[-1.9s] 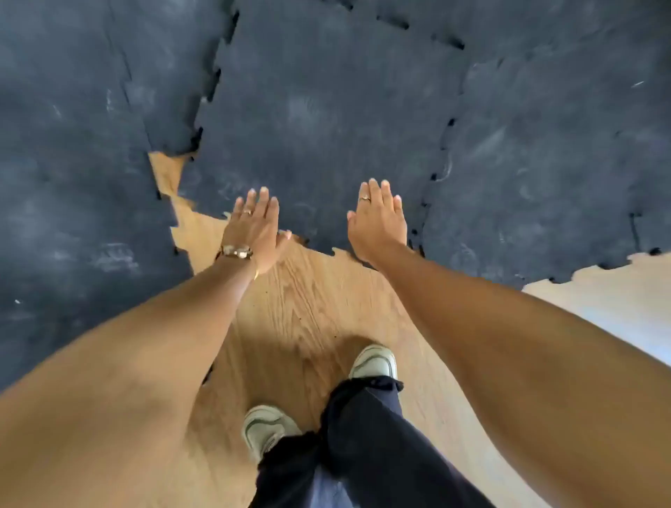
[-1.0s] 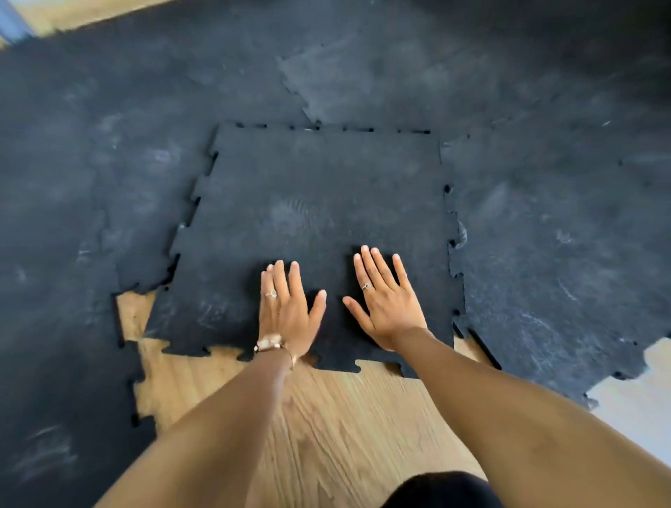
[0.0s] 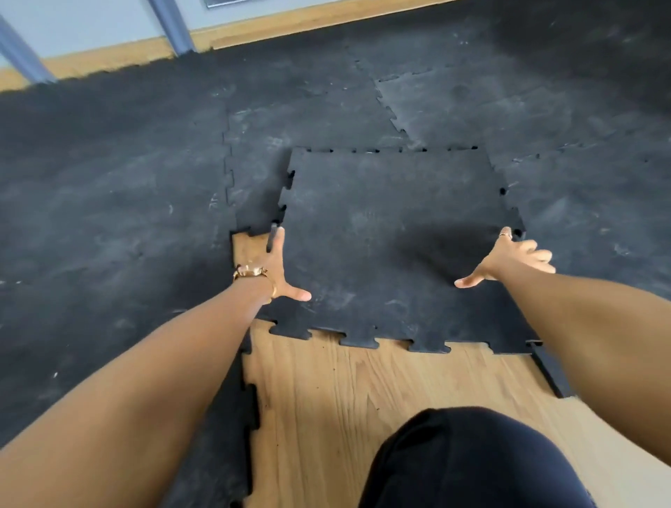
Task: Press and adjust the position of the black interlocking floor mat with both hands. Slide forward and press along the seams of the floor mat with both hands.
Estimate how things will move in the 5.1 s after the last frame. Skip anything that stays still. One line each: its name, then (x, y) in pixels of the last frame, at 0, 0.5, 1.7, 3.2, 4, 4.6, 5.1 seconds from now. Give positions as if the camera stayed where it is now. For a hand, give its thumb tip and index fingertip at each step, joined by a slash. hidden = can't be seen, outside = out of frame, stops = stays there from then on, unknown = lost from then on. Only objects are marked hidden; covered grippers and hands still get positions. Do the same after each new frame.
black interlocking floor mat tile: (393, 235) (364, 298) (369, 316) (364, 305) (363, 316) (355, 300) (367, 281)
left hand: (311, 299)/(280, 228) (282, 413)/(236, 338) (297, 454)/(242, 372) (446, 424)/(426, 322) (457, 422)/(459, 363) (460, 295)/(443, 264) (467, 266)/(434, 244)
right hand: (453, 287)/(511, 234) (455, 355)/(483, 282) (470, 358)/(488, 288) (487, 400)/(544, 332) (481, 394)/(543, 323) (627, 303)/(635, 314) (546, 278)/(574, 280)

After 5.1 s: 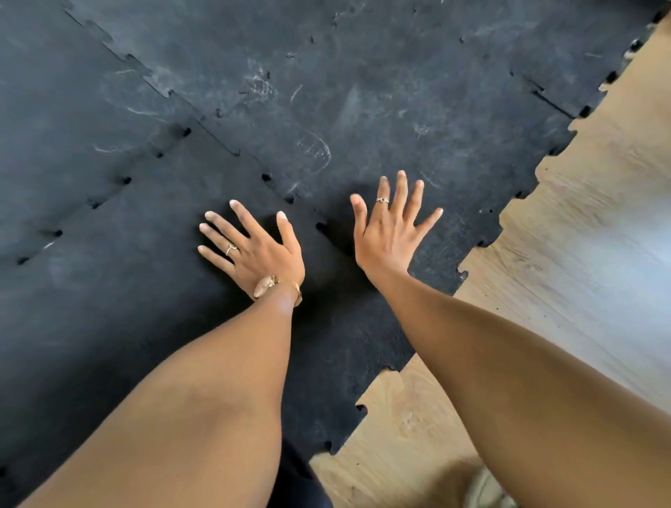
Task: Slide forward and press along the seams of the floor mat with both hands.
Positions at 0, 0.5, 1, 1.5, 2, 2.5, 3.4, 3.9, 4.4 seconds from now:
black interlocking floor mat tile: (170, 299) (165, 312) (171, 304) (177, 338) (170, 340) (180, 339) (171, 330) (167, 319) (159, 327)
left hand: (280, 218)/(233, 207) (276, 218)/(230, 208) (277, 213)/(231, 203) (372, 285)/(346, 227) (378, 291)/(347, 233) (367, 283)/(351, 239) (243, 245)/(190, 234) (247, 249)/(196, 240) (198, 220)/(150, 249)
right hand: (360, 196)/(389, 180) (355, 197)/(382, 192) (348, 193)/(367, 174) (356, 317)/(421, 296) (356, 313)/(413, 283) (373, 314)/(419, 289) (407, 205)/(437, 200) (360, 196)/(395, 183) (356, 194)/(389, 182)

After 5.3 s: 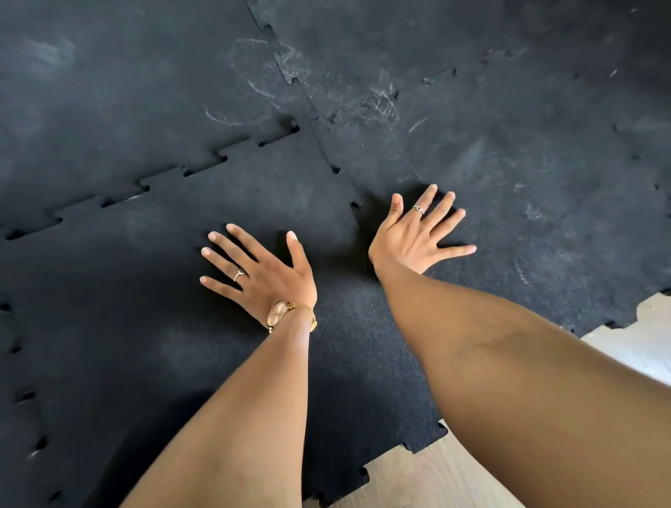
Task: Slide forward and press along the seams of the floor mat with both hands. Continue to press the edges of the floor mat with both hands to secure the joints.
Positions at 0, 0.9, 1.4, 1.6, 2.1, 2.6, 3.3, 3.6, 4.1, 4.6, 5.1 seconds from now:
black interlocking floor mat tile: (204, 340) (217, 329) (227, 325) (220, 322) (223, 320) (220, 323) (217, 308) (216, 300) (215, 291) stops
left hand: (287, 236)/(230, 233) (289, 234)/(231, 232) (291, 235)/(236, 234) (263, 188)/(225, 168) (275, 167)/(252, 145) (271, 172)/(239, 145) (266, 175)/(240, 143) (160, 143)/(110, 117) (179, 120)/(152, 76) (163, 119)/(120, 86) (179, 126)/(153, 82)
right hand: (402, 199)/(438, 191) (351, 113)/(390, 123) (343, 120)/(383, 128) (340, 120)/(377, 133) (345, 120)/(385, 126) (345, 120)/(383, 123) (292, 68)/(331, 64) (286, 67)/(330, 63) (211, 77)/(239, 49) (209, 97)/(229, 79) (215, 96)/(249, 88)

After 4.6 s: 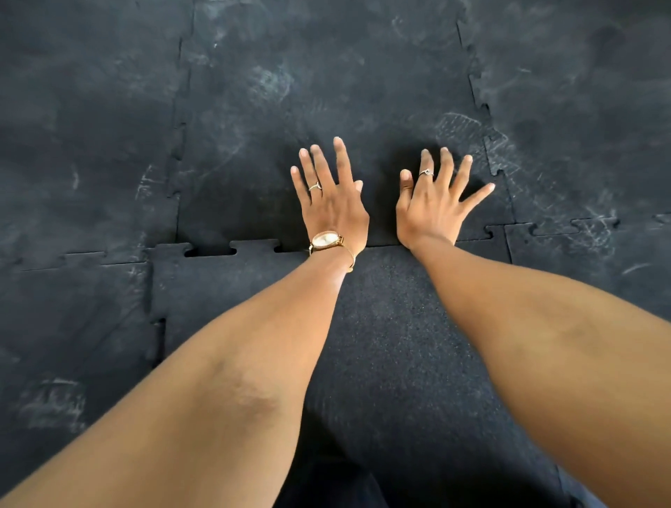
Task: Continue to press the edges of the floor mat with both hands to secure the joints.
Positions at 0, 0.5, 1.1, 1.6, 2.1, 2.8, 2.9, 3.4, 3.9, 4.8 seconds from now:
left hand: (356, 181)/(332, 141) (365, 190)/(362, 145) (287, 177)/(250, 144) (289, 180)/(261, 146) (193, 174)/(195, 151) (197, 186)/(168, 156) (190, 187)/(163, 157) (189, 236)/(162, 197) (215, 235)/(189, 193) (206, 333)/(176, 285)
right hand: (409, 172)/(430, 155) (417, 175)/(446, 170) (411, 174)/(448, 156) (339, 187)/(381, 171) (307, 187)/(354, 170) (239, 191)/(285, 169) (234, 193)/(278, 170) (234, 193)/(279, 169) (256, 206)/(295, 182) (256, 280)/(300, 247)

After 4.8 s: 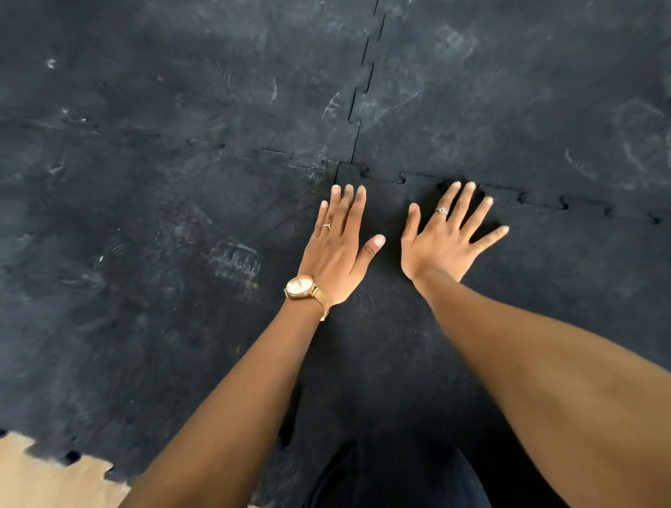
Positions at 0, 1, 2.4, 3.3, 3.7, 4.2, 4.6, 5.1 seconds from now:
left hand: (380, 236)/(358, 191) (377, 239)/(358, 196) (376, 335)/(357, 279) (388, 355)/(360, 272) (372, 395)/(346, 323) (374, 434)/(347, 367) (380, 447)/(351, 367) (344, 358)/(327, 313)
right hand: (418, 208)/(462, 189) (405, 266)/(446, 241) (406, 266)/(445, 240) (404, 261)/(444, 236) (403, 293)/(435, 260) (416, 315)/(446, 280) stops

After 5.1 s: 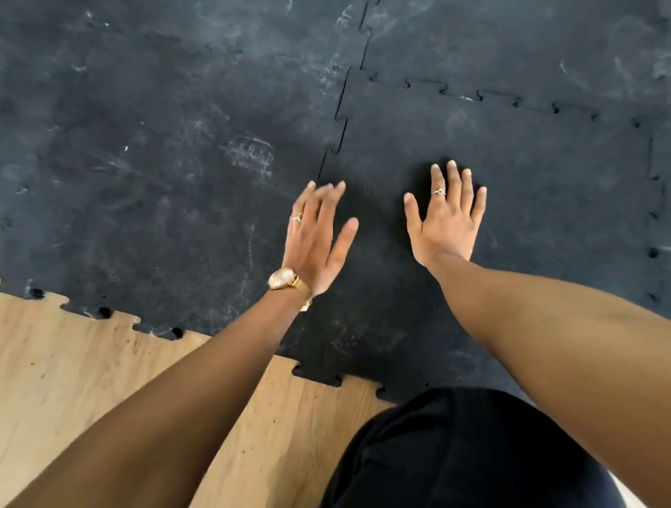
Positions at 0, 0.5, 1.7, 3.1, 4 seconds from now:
left hand: (352, 216)/(337, 185) (377, 181)/(353, 136) (347, 260)/(326, 218) (363, 274)/(338, 229) (361, 273)/(337, 223)
right hand: (412, 194)/(441, 167) (413, 194)/(441, 168) (415, 197)/(442, 170) (436, 241)/(473, 210) (430, 236)/(463, 204)

